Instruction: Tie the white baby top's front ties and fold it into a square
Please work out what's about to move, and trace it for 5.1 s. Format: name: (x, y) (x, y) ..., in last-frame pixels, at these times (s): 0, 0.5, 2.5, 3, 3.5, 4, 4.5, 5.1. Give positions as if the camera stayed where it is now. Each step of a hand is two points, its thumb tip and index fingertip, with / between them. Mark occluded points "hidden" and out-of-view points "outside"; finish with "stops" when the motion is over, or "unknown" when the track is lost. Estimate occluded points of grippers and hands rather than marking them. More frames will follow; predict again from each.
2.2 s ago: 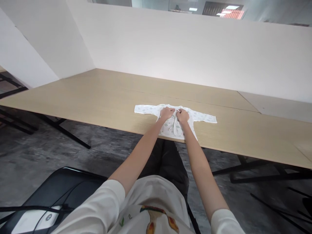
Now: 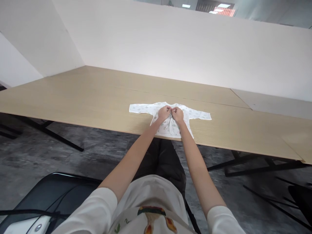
left hand: (170, 109)/(171, 109) (167, 110)/(169, 110) (169, 114)/(171, 113) (170, 114)/(172, 113) (169, 115)/(171, 115) (169, 120)/(171, 121) (172, 123)/(172, 123) (171, 121)/(172, 120)
right hand: (172, 110)/(171, 110) (174, 110)/(172, 110) (172, 115)/(172, 110) (171, 114)/(173, 111) (173, 116)/(172, 115) (173, 117)/(171, 118) (174, 122)/(173, 118) (174, 122)/(174, 117)

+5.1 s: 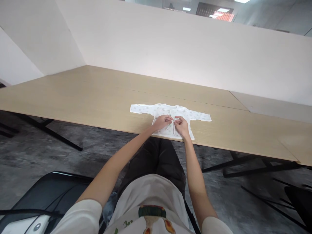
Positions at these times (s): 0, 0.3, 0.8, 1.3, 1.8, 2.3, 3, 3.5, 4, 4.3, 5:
white patterned baby top: (172, 120) (172, 120) (172, 120) (172, 120) (172, 120) (171, 122) (170, 121) (168, 111) (169, 112) (167, 120) (167, 121)
left hand: (171, 122)/(173, 121) (172, 122)/(172, 120) (172, 122)/(172, 121) (173, 122)/(173, 122) (170, 123)/(172, 123) (171, 124)/(173, 119) (152, 109)/(151, 106) (148, 94)/(145, 92) (140, 104)/(135, 104) (131, 115)/(132, 116) (122, 112)/(124, 111)
right hand: (175, 123)/(175, 118) (175, 122)/(174, 118) (173, 123)/(173, 118) (173, 123)/(173, 120) (173, 123)/(172, 122) (173, 126)/(171, 124) (186, 111)/(185, 109) (195, 102)/(199, 103) (197, 116)/(200, 118) (198, 130)/(197, 131) (217, 128)/(212, 128)

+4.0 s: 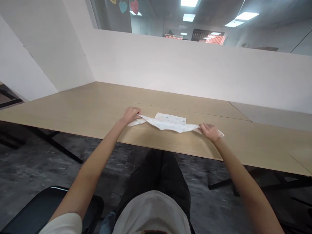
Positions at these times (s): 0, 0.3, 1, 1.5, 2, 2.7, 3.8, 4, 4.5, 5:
white patterned baby top: (170, 124) (169, 131) (168, 132) (168, 132) (170, 130) (170, 132) stops
left hand: (142, 116)/(138, 116) (134, 127)/(135, 127) (125, 124)/(128, 123) (131, 127)/(133, 123) (131, 127)/(134, 124) (169, 121)/(168, 112) (149, 140)/(155, 138) (151, 141)/(154, 139) (150, 140)/(153, 141) (151, 133)/(153, 133)
right hand: (198, 127)/(201, 129) (200, 141)/(199, 142) (219, 139)/(215, 138) (206, 129)/(204, 127) (163, 135)/(159, 133) (169, 133)/(166, 129) (189, 148)/(183, 144) (188, 146)/(183, 144) (189, 144)/(185, 142) (194, 136)/(191, 135)

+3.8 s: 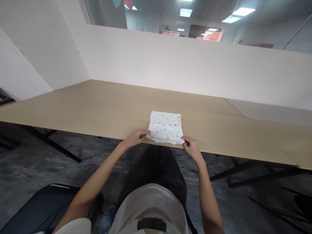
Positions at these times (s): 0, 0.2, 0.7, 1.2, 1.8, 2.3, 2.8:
left hand: (146, 136)/(152, 134) (148, 137)/(151, 135) (147, 136)/(150, 137) (148, 128)/(150, 129) (154, 116)/(155, 118) (156, 118)/(155, 120) (156, 119)/(155, 120)
right hand: (185, 142)/(180, 139) (184, 141)/(180, 139) (185, 138)/(181, 137) (189, 131)/(186, 130) (184, 123)/(182, 123) stops

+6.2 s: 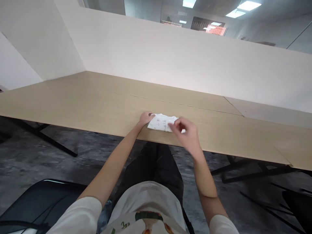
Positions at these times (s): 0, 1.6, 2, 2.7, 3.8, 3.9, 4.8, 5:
left hand: (155, 116)/(154, 117) (154, 105)/(150, 105) (137, 115)/(133, 112) (153, 110)/(156, 109) (163, 115)/(164, 115) stops
right hand: (170, 125)/(174, 131) (185, 109)/(188, 109) (194, 124)/(193, 120) (180, 115)/(178, 112) (166, 116)/(164, 116) (166, 115)/(164, 116) (167, 114)/(166, 113) (165, 114)/(166, 112)

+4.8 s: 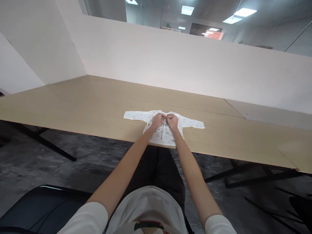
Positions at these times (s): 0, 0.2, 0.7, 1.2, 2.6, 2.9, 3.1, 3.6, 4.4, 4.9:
left hand: (165, 117)/(165, 118) (164, 117)/(166, 118) (165, 118)/(166, 118) (164, 123)/(164, 123) (167, 122)/(166, 122) (166, 128)/(163, 130) (165, 130)/(164, 131) (165, 131)/(164, 131) (164, 132)/(165, 129) (160, 128)/(161, 130)
right hand: (167, 117)/(167, 116) (166, 117)/(166, 115) (167, 117)/(168, 115) (168, 117)/(168, 117) (169, 122)/(169, 119) (170, 123)/(169, 120) (168, 130)/(166, 128) (167, 132)/(168, 130) (170, 131)/(169, 128) (164, 120)/(164, 119)

